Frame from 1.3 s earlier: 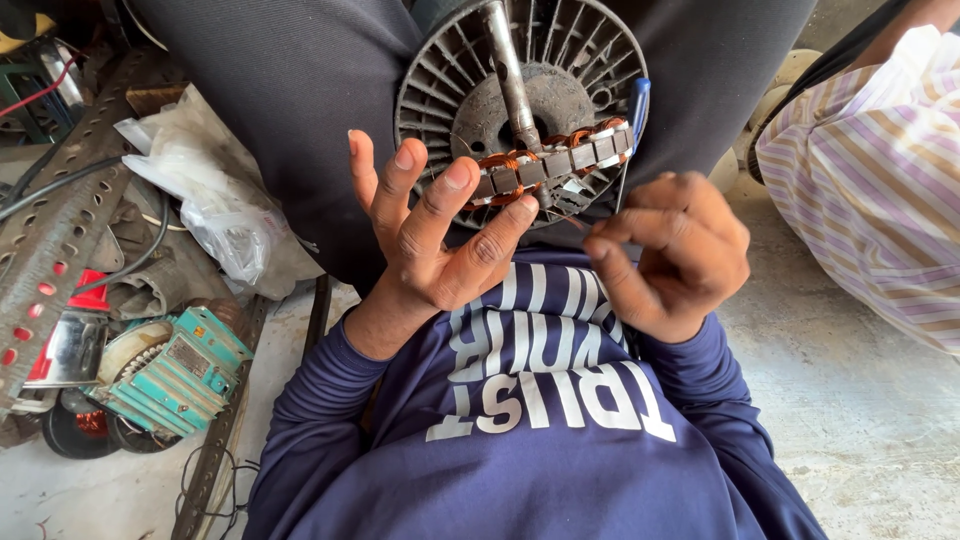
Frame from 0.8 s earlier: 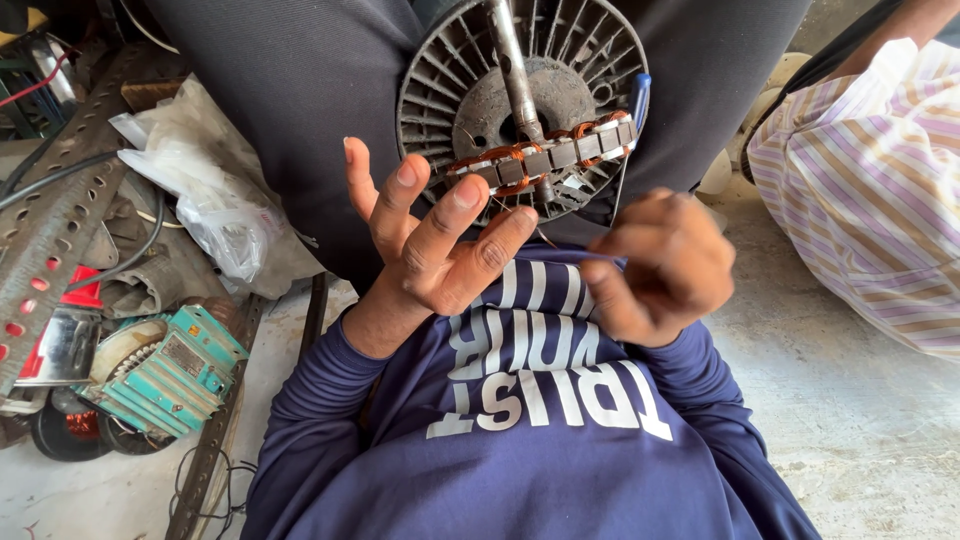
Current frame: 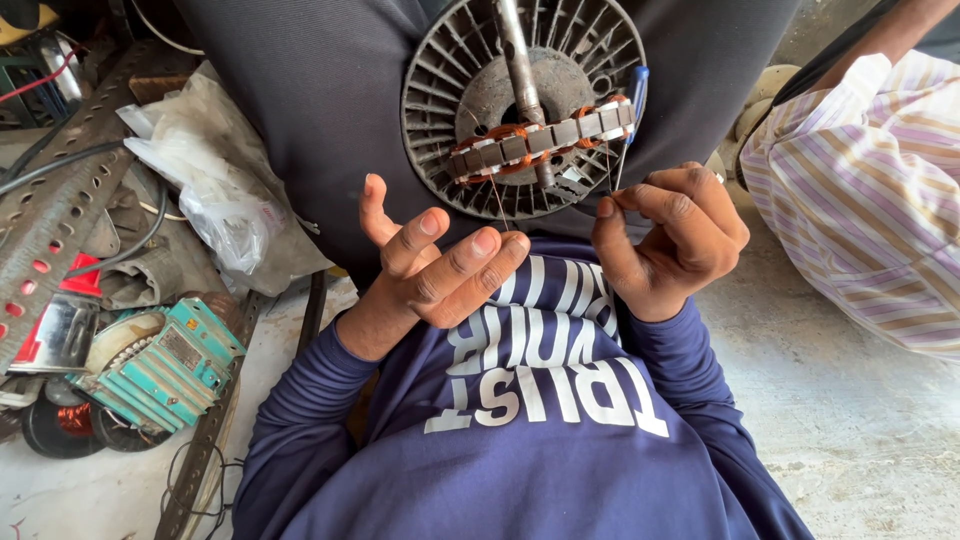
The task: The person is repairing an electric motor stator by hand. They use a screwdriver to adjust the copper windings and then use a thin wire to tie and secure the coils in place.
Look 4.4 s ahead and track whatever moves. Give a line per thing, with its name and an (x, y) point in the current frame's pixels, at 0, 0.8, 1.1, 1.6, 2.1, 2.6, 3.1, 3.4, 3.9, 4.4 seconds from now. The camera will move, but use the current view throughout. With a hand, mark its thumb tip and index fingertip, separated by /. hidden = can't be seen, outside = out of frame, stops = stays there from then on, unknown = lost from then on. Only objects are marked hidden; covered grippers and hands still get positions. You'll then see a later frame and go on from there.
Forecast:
motor stator with copper windings and steel shaft: (540, 141) (551, 137) (550, 137) (563, 140) (563, 140) (567, 147) (574, 152) (576, 159) (569, 143) (569, 143)
left hand: (515, 241)/(520, 242) (507, 237)/(512, 241) (507, 237)/(513, 241) (499, 251)/(508, 267) (500, 196)/(529, 162) (584, 166)/(600, 60) (574, 167)/(592, 95) (528, 183)/(546, 123) (505, 174)/(520, 111) (507, 167)/(522, 107)
right hand: (606, 195)/(623, 199) (608, 207)/(626, 208) (607, 206)/(622, 210) (650, 215)/(661, 202) (610, 179)/(607, 181) (633, 172)/(632, 172) (628, 164)/(615, 161) (608, 197)/(626, 173) (563, 180)/(594, 178) (578, 165)/(601, 170)

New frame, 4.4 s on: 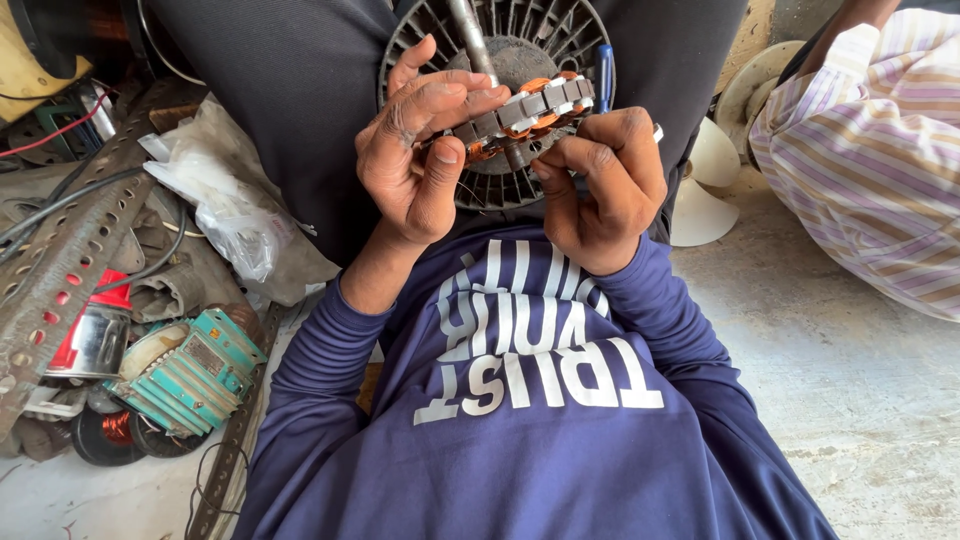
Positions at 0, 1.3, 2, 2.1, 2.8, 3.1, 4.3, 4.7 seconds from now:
motor stator with copper windings and steel shaft: (511, 118) (561, 405) outside outside outside (539, 206) (509, 165) (510, 174)
left hand: (454, 145)/(462, 88) (356, 286)/(403, 271) (385, 522)/outside (393, 535)/outside (420, 447)/(452, 426) (507, 217)/(512, 190) (483, 163)/(485, 118) (504, 153)/(531, 100)
right hand: (537, 144)/(553, 144) outside/(925, 435) unknown

